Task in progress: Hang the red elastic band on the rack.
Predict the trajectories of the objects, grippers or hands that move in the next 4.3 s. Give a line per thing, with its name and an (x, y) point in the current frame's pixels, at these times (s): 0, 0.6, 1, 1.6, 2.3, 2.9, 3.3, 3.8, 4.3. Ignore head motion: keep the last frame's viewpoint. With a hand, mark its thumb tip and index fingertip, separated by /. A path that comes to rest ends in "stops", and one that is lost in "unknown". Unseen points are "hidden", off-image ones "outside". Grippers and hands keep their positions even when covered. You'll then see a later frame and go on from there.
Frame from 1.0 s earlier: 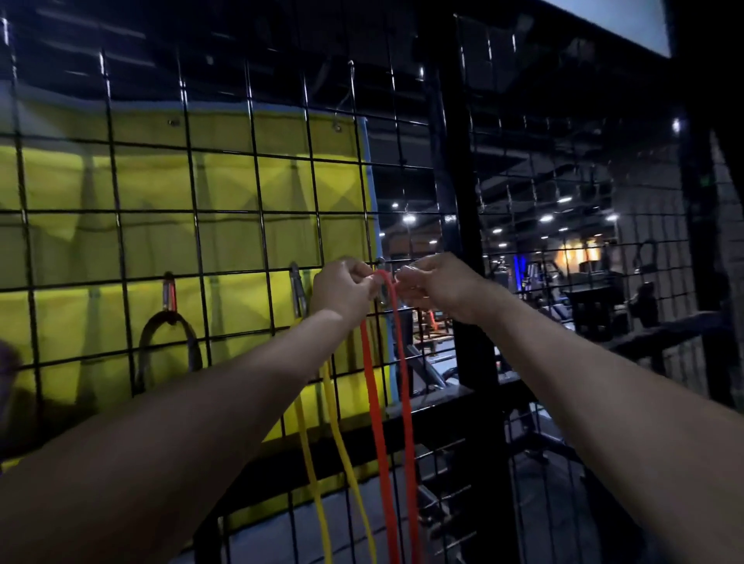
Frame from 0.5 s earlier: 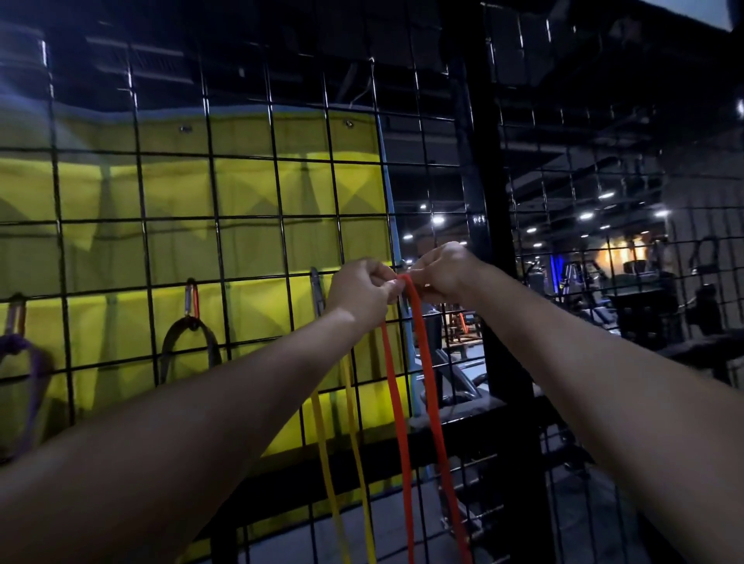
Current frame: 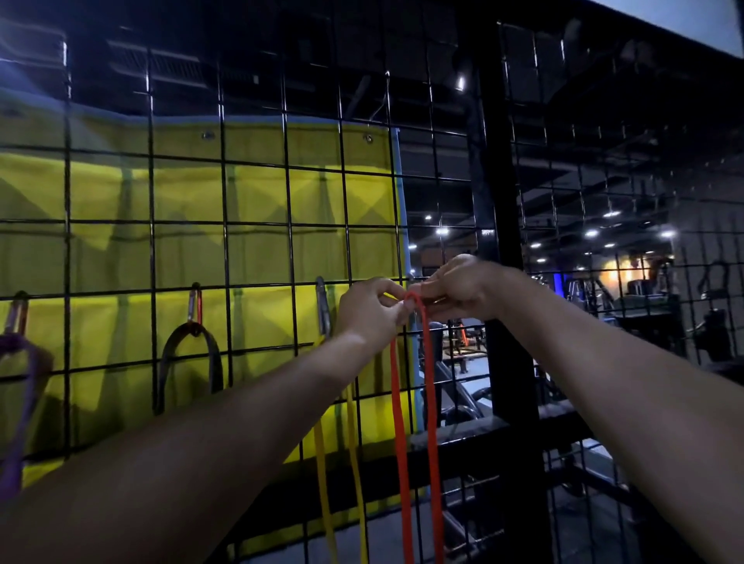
red elastic band: (398, 421) (382, 413) (387, 413) (381, 431) (414, 453) (425, 509) (444, 563) outside outside
left hand: (415, 298)/(414, 297) (411, 279)/(420, 276) (412, 281)/(415, 279) (413, 316)/(411, 318) (422, 322)/(425, 316) (432, 377)/(433, 358) (454, 431)/(452, 420) (477, 525)/(459, 488) outside
right hand: (409, 292)/(412, 298) (410, 288)/(418, 298) (413, 292)/(419, 299) (413, 289)/(420, 297) (428, 291)/(429, 303) (455, 352)/(446, 334) (489, 425)/(486, 419) outside/(517, 563) outside

